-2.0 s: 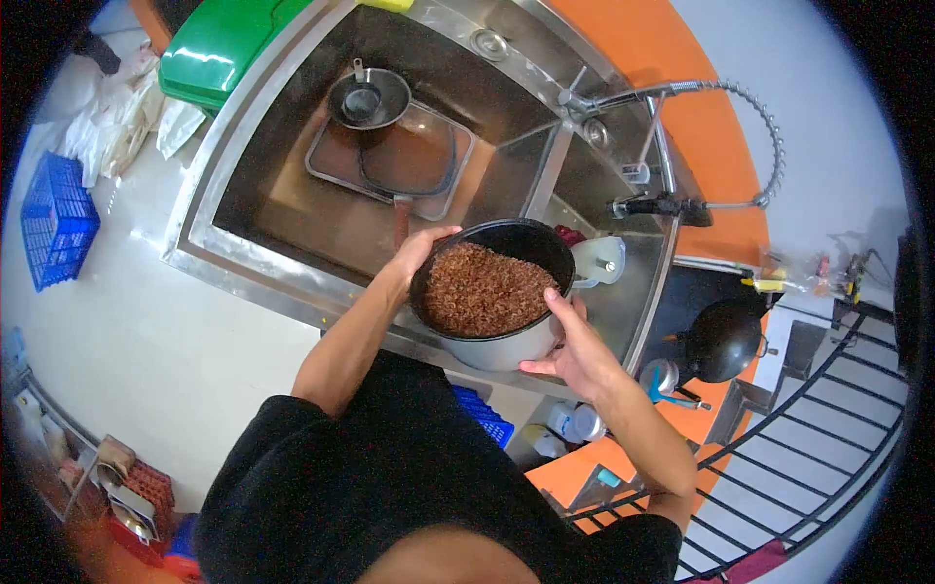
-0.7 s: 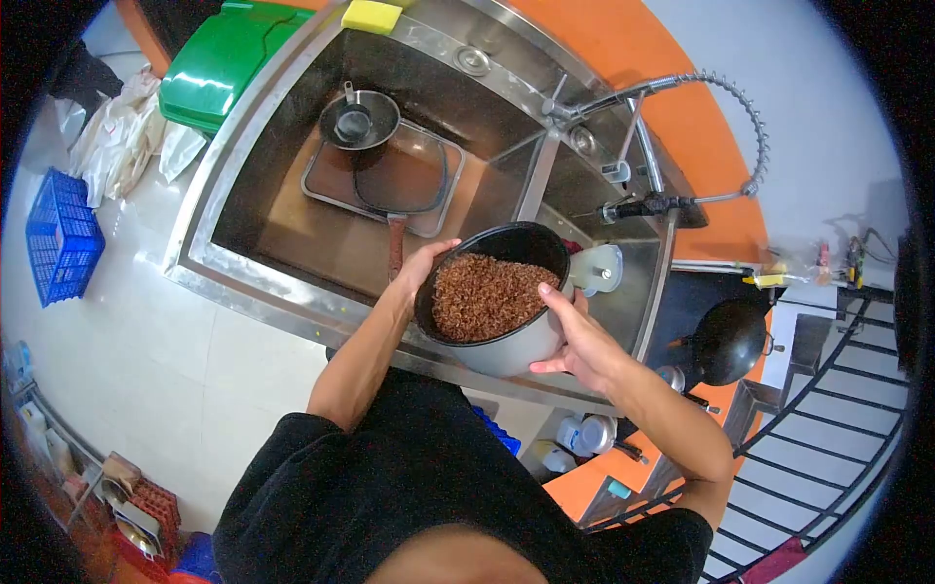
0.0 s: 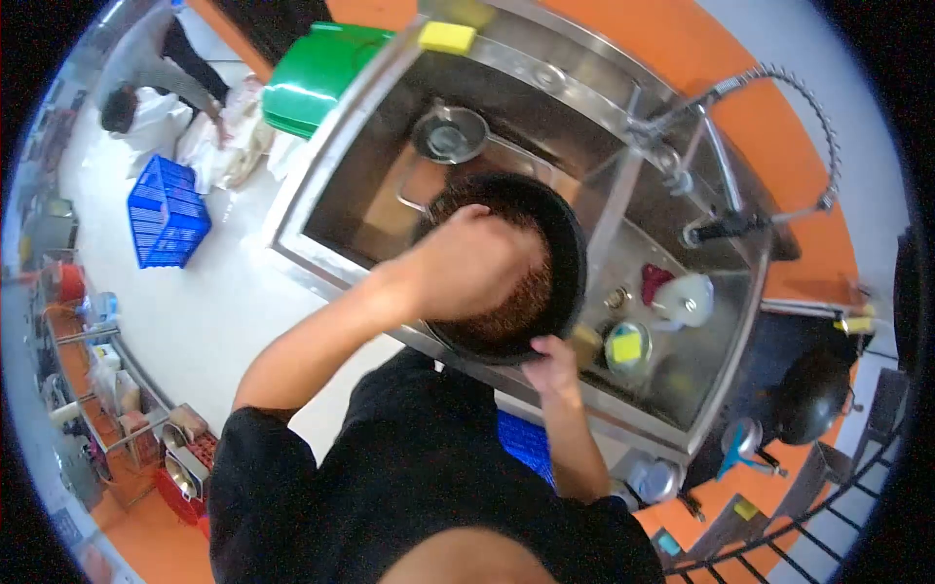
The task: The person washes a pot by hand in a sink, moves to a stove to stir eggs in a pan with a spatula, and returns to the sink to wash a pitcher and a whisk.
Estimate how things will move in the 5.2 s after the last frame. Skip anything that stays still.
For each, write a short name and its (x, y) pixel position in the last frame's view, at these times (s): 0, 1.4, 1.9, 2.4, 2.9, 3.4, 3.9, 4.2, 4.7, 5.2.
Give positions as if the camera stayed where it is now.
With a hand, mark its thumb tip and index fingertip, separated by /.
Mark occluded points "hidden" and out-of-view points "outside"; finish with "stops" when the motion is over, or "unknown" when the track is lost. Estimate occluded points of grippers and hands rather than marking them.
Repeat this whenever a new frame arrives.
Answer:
black rice cooker pot with red rice: (500, 269) (88, 338) (60, 344) (41, 349) stops
left hand: (507, 254)/(515, 248) (81, 357)/(81, 352) (51, 362)/(51, 361) (64, 369)/(68, 365) (42, 391)/(42, 387) (41, 390)/(42, 389) (41, 390)/(42, 389) (41, 390)/(42, 389) (42, 392)/(42, 389) (55, 386)/(56, 382)
right hand: (538, 342)/(530, 311) (80, 326)/(84, 319) (55, 334)/(58, 332) (40, 342)/(40, 341) (32, 372)/(29, 374) (36, 383)/(38, 391) (33, 393)/(35, 396) (37, 386)/(39, 392) (35, 397)/(37, 401) (31, 384)/(34, 392)

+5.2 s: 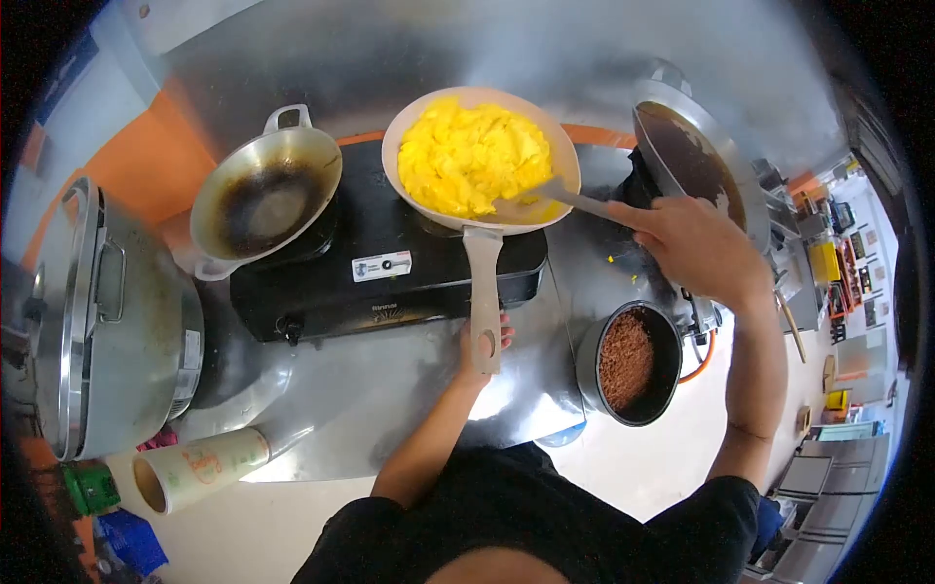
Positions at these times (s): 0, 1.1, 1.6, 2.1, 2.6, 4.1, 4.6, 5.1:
beige frying pan: (481, 161) (472, 158) (475, 159) (471, 159) (473, 157) (470, 154) (461, 153) (436, 171)
grey slotted spatula: (567, 199) (565, 216) (538, 122) (565, 195) (541, 114) (528, 128) (475, 139) (538, 222)
yellow scrambled eggs: (473, 156) (471, 159) (473, 157) (469, 159) (474, 160) (464, 161) (463, 179) (445, 175)
right hand: (648, 237)/(606, 194) (631, 240)/(590, 208) (582, 149)/(562, 130) (635, 223)/(600, 199) (579, 140)/(560, 127) (563, 150)/(552, 136) (537, 128)/(509, 121) (618, 259)/(591, 225)

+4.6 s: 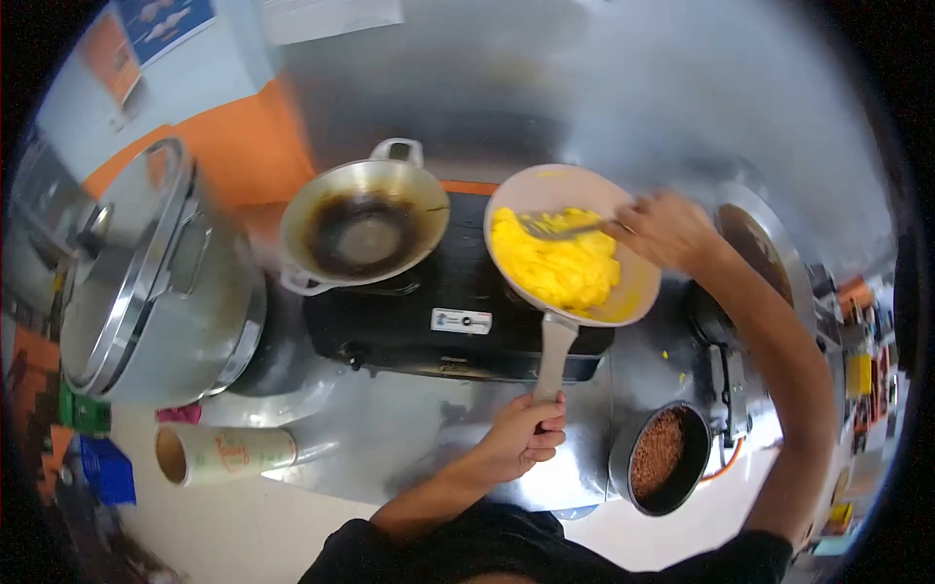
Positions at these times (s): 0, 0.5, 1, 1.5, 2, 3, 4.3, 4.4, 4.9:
beige frying pan: (571, 245) (542, 258) (544, 257) (535, 269) (550, 282) (545, 244) (554, 248) stops
grey slotted spatula: (580, 229) (618, 320) (607, 229) (627, 294) (645, 334) (623, 293) (548, 273) (559, 289) (590, 272)
yellow scrambled eggs: (557, 260) (545, 256) (536, 252) (536, 262) (542, 283) (527, 249) (545, 238) (543, 244) (550, 233)
right hand: (637, 233)/(614, 220) (679, 368)/(664, 332) (660, 257)/(655, 248) (683, 327)/(682, 316) (707, 368)/(702, 352) (673, 326)/(660, 307) (598, 321)/(580, 285) (609, 335)/(599, 311) (620, 305)/(608, 281)

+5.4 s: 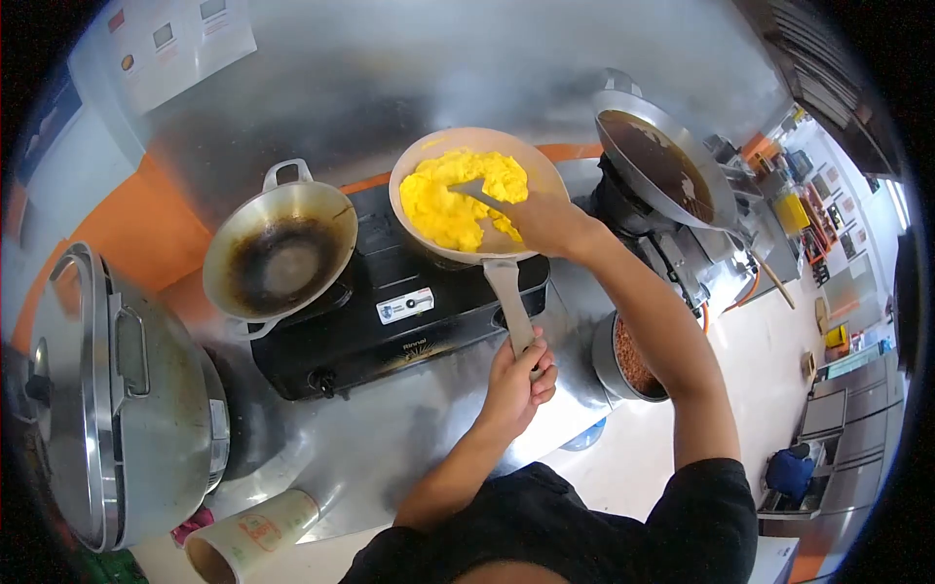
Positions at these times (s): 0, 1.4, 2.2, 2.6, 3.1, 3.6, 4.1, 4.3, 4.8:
grey slotted spatula: (491, 201) (522, 237) (558, 226) (526, 194) (553, 209) (540, 170) (571, 224) (535, 222) (498, 212)
yellow scrambled eggs: (459, 194) (469, 199) stops
right hand: (524, 214)/(501, 200) (563, 252)/(538, 236) (620, 241)/(584, 227) (570, 216)/(553, 199) (610, 228)/(572, 207) (571, 196)/(558, 182) (624, 245)/(601, 232) (572, 243)/(555, 228) (540, 229)/(515, 211)

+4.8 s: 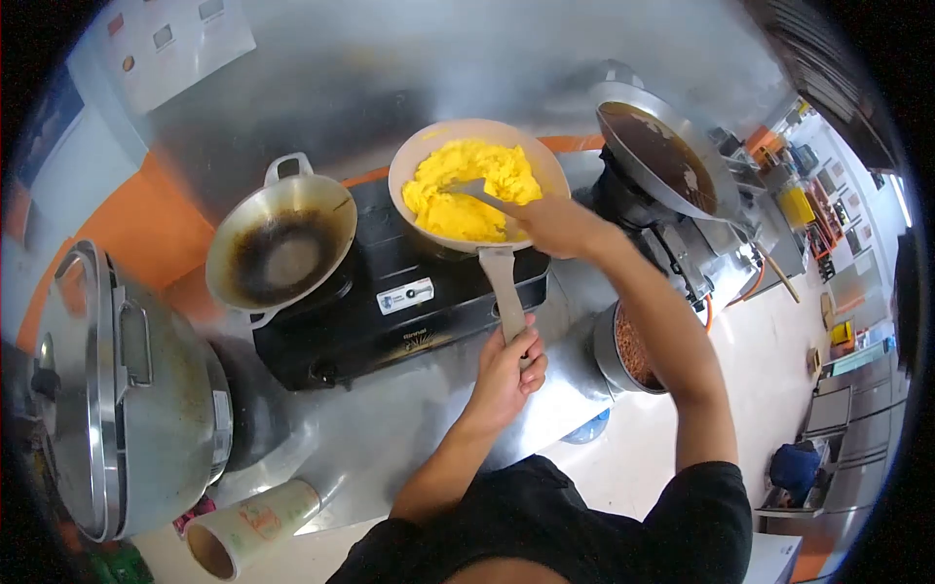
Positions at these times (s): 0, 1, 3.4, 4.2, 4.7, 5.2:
grey slotted spatula: (492, 200) (507, 214) hidden hidden hidden hidden
left hand: (532, 329)/(531, 319) (533, 329)/(532, 318) outside unknown
right hand: (535, 216)/(510, 199) (557, 228)/(523, 210) unknown

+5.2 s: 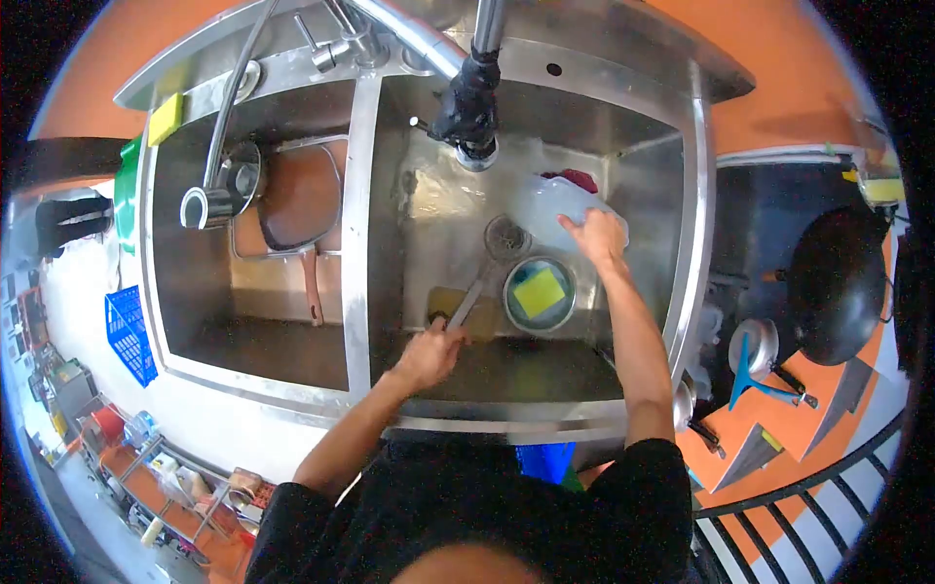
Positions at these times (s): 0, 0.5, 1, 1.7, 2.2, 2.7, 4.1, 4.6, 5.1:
translucent plastic pitcher: (570, 215) (584, 199) (483, 244) (478, 219) (461, 201) (469, 216) (464, 199) (477, 218) (439, 178)
metal whisk: (482, 277) (478, 256) (483, 253) (490, 249) stops
yellow-green sponge: (539, 292) (539, 292) (539, 292) (470, 251) (458, 218) (458, 223) (462, 227) (530, 179) (534, 301)
left hand: (453, 343)/(463, 335) (438, 309)/(437, 302) (463, 256)/(459, 237) (448, 244)/(442, 226) (424, 233)/(413, 186) (421, 230)/(436, 179) (436, 223)/(426, 194) (440, 247)/(441, 221) (434, 203)/(425, 192)
right hand: (562, 217)/(587, 224) (548, 239)/(563, 233) (546, 258)/(550, 250) (478, 267)/(471, 235) (456, 244)/(453, 216) (449, 252)/(451, 215) (455, 234)/(462, 209) (530, 175)/(522, 172) (514, 257)/(545, 207)

